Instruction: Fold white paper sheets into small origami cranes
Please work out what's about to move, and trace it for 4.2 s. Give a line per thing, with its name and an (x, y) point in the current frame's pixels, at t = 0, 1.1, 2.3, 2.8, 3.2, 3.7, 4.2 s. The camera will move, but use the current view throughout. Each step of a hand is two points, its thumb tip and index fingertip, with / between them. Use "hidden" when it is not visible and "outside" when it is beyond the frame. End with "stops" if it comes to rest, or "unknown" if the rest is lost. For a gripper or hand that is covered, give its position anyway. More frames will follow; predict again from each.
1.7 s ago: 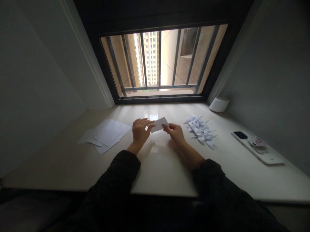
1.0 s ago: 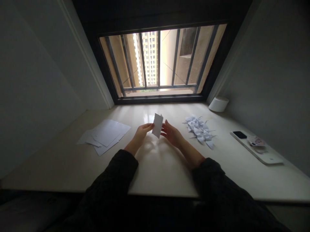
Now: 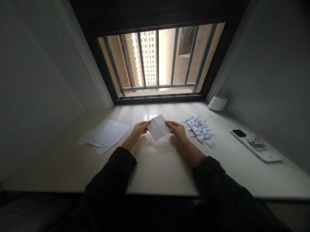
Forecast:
folded white paper square: (158, 128) (155, 125) (158, 125) (160, 125) (161, 123) stops
left hand: (151, 122)/(153, 124) (150, 123)/(151, 123) (155, 127)/(153, 126) (156, 125)/(157, 127) (159, 127)/(159, 126) (153, 124)/(154, 124) (155, 124)/(156, 125)
right hand: (166, 122)/(166, 122) (161, 125)/(162, 119) (161, 125)/(165, 119) (162, 124)/(165, 119) (163, 123)/(165, 119) (160, 126)/(164, 118) (157, 128)/(160, 121)

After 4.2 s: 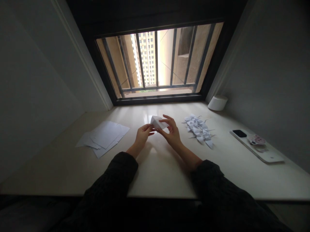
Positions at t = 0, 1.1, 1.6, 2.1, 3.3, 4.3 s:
folded white paper square: (158, 122) (157, 126) (158, 128) (158, 130) (162, 129) (161, 126)
right hand: (157, 130)/(160, 122) (158, 128)/(159, 122) (157, 129)/(158, 123) (155, 131)/(154, 123) (163, 123)/(164, 122) (161, 125)/(160, 126)

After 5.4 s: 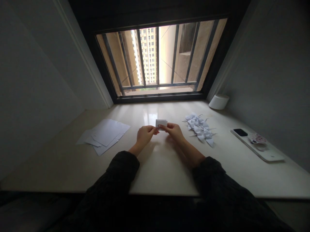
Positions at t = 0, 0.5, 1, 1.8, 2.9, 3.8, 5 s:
folded white paper square: (161, 124) (161, 125) (161, 125) (161, 128) (159, 127) (159, 130) (158, 123)
right hand: (160, 125)/(160, 126) (158, 130)/(158, 130) (160, 128)/(160, 128) (165, 123)/(165, 127) (161, 125)/(163, 131) (160, 127)/(164, 133) (160, 127)/(162, 130)

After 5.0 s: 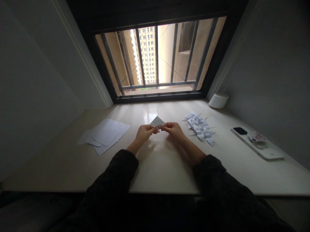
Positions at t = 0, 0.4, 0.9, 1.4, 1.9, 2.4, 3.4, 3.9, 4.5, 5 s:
left hand: (159, 127)/(158, 130) (159, 127)/(157, 129) (154, 122)/(153, 128) (153, 123)/(149, 128) (155, 124)/(154, 119) (161, 132)/(159, 122) (158, 127)/(159, 121) (155, 124)/(156, 122) (156, 125)/(155, 121) (155, 123)/(153, 121)
right hand: (159, 126)/(161, 130) (162, 123)/(162, 127) (160, 125)/(159, 128) (157, 129)/(159, 126) (160, 125)/(161, 124) (163, 123)/(162, 120) (162, 124)/(161, 121) stops

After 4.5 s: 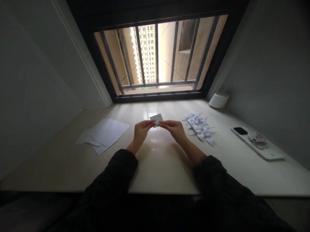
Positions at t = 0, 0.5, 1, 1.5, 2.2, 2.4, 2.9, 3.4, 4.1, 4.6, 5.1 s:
folded white paper square: (156, 120) (155, 120) (156, 119) (154, 119) (154, 119) (154, 119) (154, 119) (158, 121) (155, 121) (154, 122) (156, 130)
left hand: (156, 124)/(155, 121) (155, 123)/(153, 120) (154, 122)/(153, 121) (153, 122)/(152, 120) (153, 122)/(152, 122) (153, 122)/(152, 122) (153, 122)/(147, 117) (156, 124)/(152, 118) (153, 122)/(149, 117) (151, 121)/(149, 117) (157, 127)/(156, 123)

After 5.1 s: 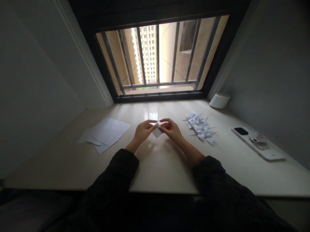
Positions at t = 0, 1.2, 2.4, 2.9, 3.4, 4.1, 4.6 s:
folded white paper square: (157, 130) (156, 122) (157, 119) (157, 120) (157, 121) stops
left hand: (158, 127)/(157, 122) (155, 121)/(152, 115) (156, 124)/(155, 119) (155, 124)/(155, 120) (158, 126)/(157, 121) (157, 124)/(156, 121) (155, 123)/(154, 120)
right hand: (159, 127)/(160, 122) (158, 128)/(158, 120) (160, 127)/(160, 117) (160, 127)/(159, 117) (162, 123)/(160, 119) (163, 121)/(162, 123) (161, 123)/(160, 123)

